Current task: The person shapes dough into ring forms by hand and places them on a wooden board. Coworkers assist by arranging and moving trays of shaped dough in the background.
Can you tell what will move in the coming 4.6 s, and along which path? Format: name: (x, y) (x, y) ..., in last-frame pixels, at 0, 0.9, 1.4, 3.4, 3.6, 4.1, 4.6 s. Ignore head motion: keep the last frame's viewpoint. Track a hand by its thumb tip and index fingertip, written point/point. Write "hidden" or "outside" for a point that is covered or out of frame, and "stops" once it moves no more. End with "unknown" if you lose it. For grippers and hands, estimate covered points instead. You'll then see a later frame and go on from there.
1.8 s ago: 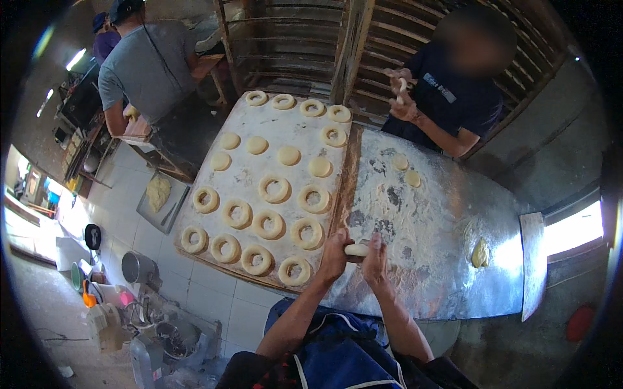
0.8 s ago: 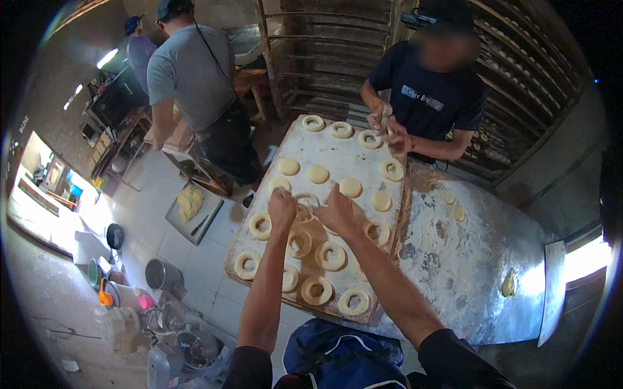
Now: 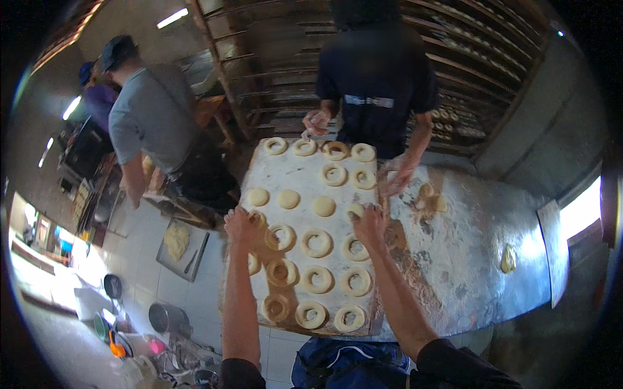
pale dough piece: (255, 220) (408, 282) (433, 286) (342, 276) (315, 261) (270, 240) (244, 230)
pale dough piece: (356, 212) (446, 278) hidden (445, 280) stops
left hand: (252, 215)/(241, 213) (409, 283)/(404, 275) (432, 290)/(433, 284) (309, 261)/(325, 268) (295, 248)/(303, 262) (245, 230)/(258, 238) (230, 225)/(226, 226)
right hand: (355, 215)/(364, 206) (431, 289)/(436, 276) (435, 291)/(439, 273) (356, 267)/(349, 269) (317, 259)/(315, 258) (264, 237)/(270, 242) (272, 238)/(279, 205)

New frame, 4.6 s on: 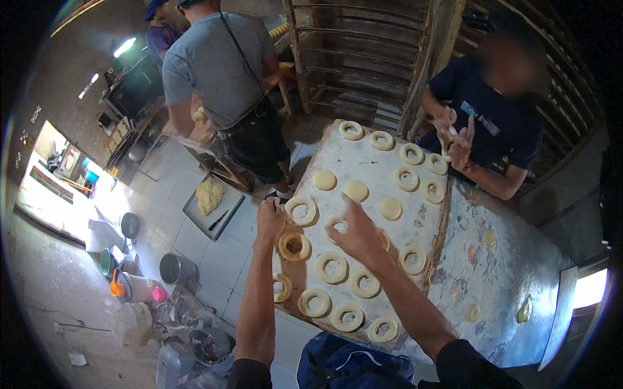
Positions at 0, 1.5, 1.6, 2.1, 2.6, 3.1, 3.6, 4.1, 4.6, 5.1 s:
pale dough piece: (471, 312) (470, 323) (473, 325) (475, 318) (459, 312) (445, 300) (436, 276) (426, 223) (423, 223) (420, 224)
left hand: (283, 201)/(278, 201) (473, 324)/(471, 312) (475, 330)/(475, 315) (479, 311)/(472, 313) (452, 292)/(451, 305) (439, 278)/(443, 290) (435, 257)/(430, 265) (414, 196)/(411, 206) (398, 208)/(395, 200) (359, 196)/(354, 183)
right hand: (332, 229)/(347, 196) (471, 330)/(483, 314) (477, 331)/(481, 316) (494, 310)/(473, 324) (480, 305)/(465, 315) (466, 294)/(448, 299) (452, 269)/(442, 281) (428, 228)/(439, 214) (411, 216)/(420, 199) (379, 215)/(385, 203)

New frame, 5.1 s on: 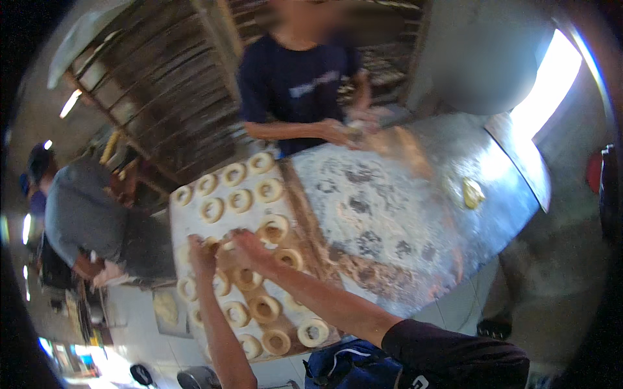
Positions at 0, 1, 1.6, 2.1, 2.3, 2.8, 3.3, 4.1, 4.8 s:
pale dough piece: (230, 243) (415, 264) (433, 265) (415, 264) (413, 267) (360, 277) (321, 286) (232, 236) (239, 242)
pale dough piece: (207, 244) (378, 266) stops
left hand: (217, 244)/(206, 238) (414, 268)/(409, 263) (427, 269)/(416, 257) (397, 255)/(400, 255) (401, 258)/(400, 261) (339, 269)/(348, 273) (302, 275)/(311, 268) (213, 228)/(219, 234) (261, 233)/(251, 225)
right hand: (236, 249)/(233, 236) (418, 270)/(421, 262) (438, 256)/(427, 251) (421, 247)/(418, 266) (413, 252)/(409, 265) (366, 267)/(363, 266) (328, 279)/(322, 275) (235, 235)/(243, 216) (386, 264)/(391, 251)

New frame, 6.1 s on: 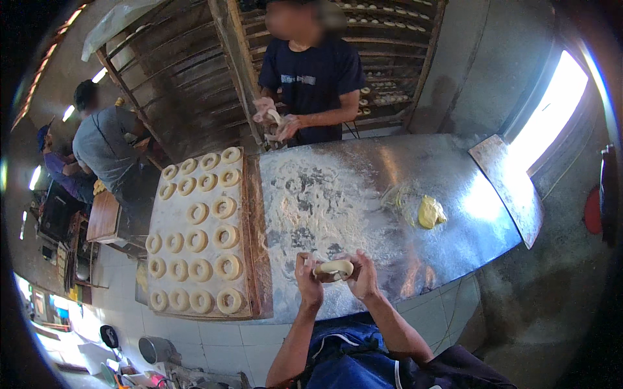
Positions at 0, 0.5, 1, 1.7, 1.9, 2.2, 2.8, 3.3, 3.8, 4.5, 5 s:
pale dough piece: (336, 267) (325, 274) (287, 274) (220, 253) (194, 236) (173, 210) (184, 217) (176, 215) (176, 215) (176, 215) hidden
left hand: (314, 260)/(316, 257) (306, 259)/(314, 271) (267, 259)/(276, 270) (204, 241)/(212, 249) (179, 231)/(191, 239) (158, 208)/(166, 214) (179, 214)/(175, 216) (288, 248)/(283, 239) (392, 215)/(388, 208) (256, 327)/(255, 322) (215, 322)/(212, 322)
right hand: (355, 247)/(337, 265) (326, 254)/(321, 272) (291, 255)/(292, 274) (217, 239)/(231, 254) (188, 218)/(195, 235) (170, 215)/(180, 197) (284, 259)/(288, 245) (356, 270)/(350, 262) (392, 263)/(390, 256) (376, 261)/(378, 262) (301, 291)/(294, 288)

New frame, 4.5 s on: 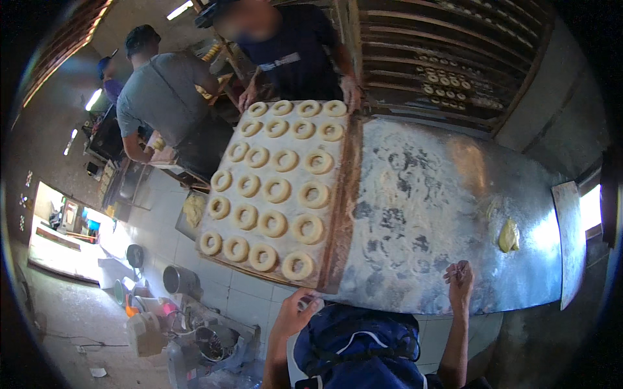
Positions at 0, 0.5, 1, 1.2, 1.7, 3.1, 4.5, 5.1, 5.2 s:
pale dough disc: hidden hidden (267, 255) (274, 258) (372, 264) (379, 260) stops
pale dough piece: hidden hidden (304, 264) (301, 265) (411, 269) (424, 280) (372, 272) (365, 271) (365, 271)
left hand: (318, 301)/(317, 295) (269, 282)/(265, 280) (263, 265)/(258, 256) (272, 262)/(266, 249) (369, 269)/(370, 254) (420, 283)/(416, 269) (366, 258)/(365, 267) (362, 258)/(362, 264) (352, 254)/(361, 264)
right hand: (454, 267)/(455, 268) (374, 275)/(368, 269) (322, 273)/(319, 259) (306, 274)/(304, 254) (408, 275)/(417, 260) (435, 277)/(424, 264) (376, 258)/(376, 267) (372, 263)/(372, 263) (376, 260)/(371, 262)

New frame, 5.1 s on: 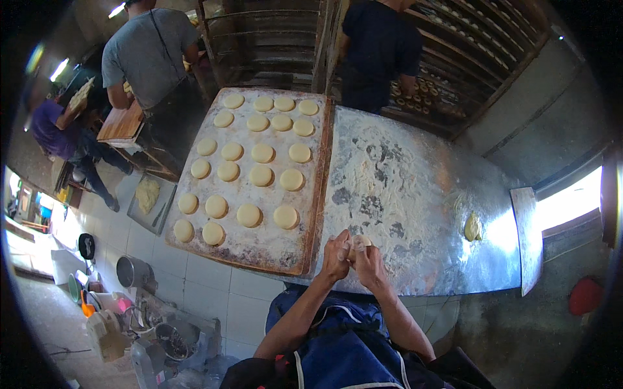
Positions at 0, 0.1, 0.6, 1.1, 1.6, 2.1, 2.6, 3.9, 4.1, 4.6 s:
pale dough piece: (350, 255) (352, 255) (350, 254) (342, 255) (287, 252) stops
pale dough disc: (285, 216) (285, 216) (285, 216) (285, 216) (285, 216) (283, 216) (367, 223) (392, 222) stops
pale dough disc: (248, 215) (248, 215) (248, 215) (248, 215) (248, 215) (248, 215) (263, 220) (413, 240) (413, 241) (400, 245)
left hand: (351, 241)/(346, 248) (341, 237)/(346, 248) (338, 240)/(343, 247) (325, 236)/(333, 248) (266, 236)/(264, 238) (280, 254)/(268, 241) (271, 226)/(258, 215) (406, 238)/(404, 229) (410, 242)/(407, 227) (392, 229)/(387, 230)
right hand: (356, 247)/(353, 247) (361, 244)/(353, 246) (356, 244)/(353, 244) (354, 239)/(348, 251) (298, 252)/(306, 229) (283, 219)/(282, 202) (363, 228)/(367, 215) (412, 247)/(419, 229) (418, 237)/(414, 230) (411, 228)/(397, 236)

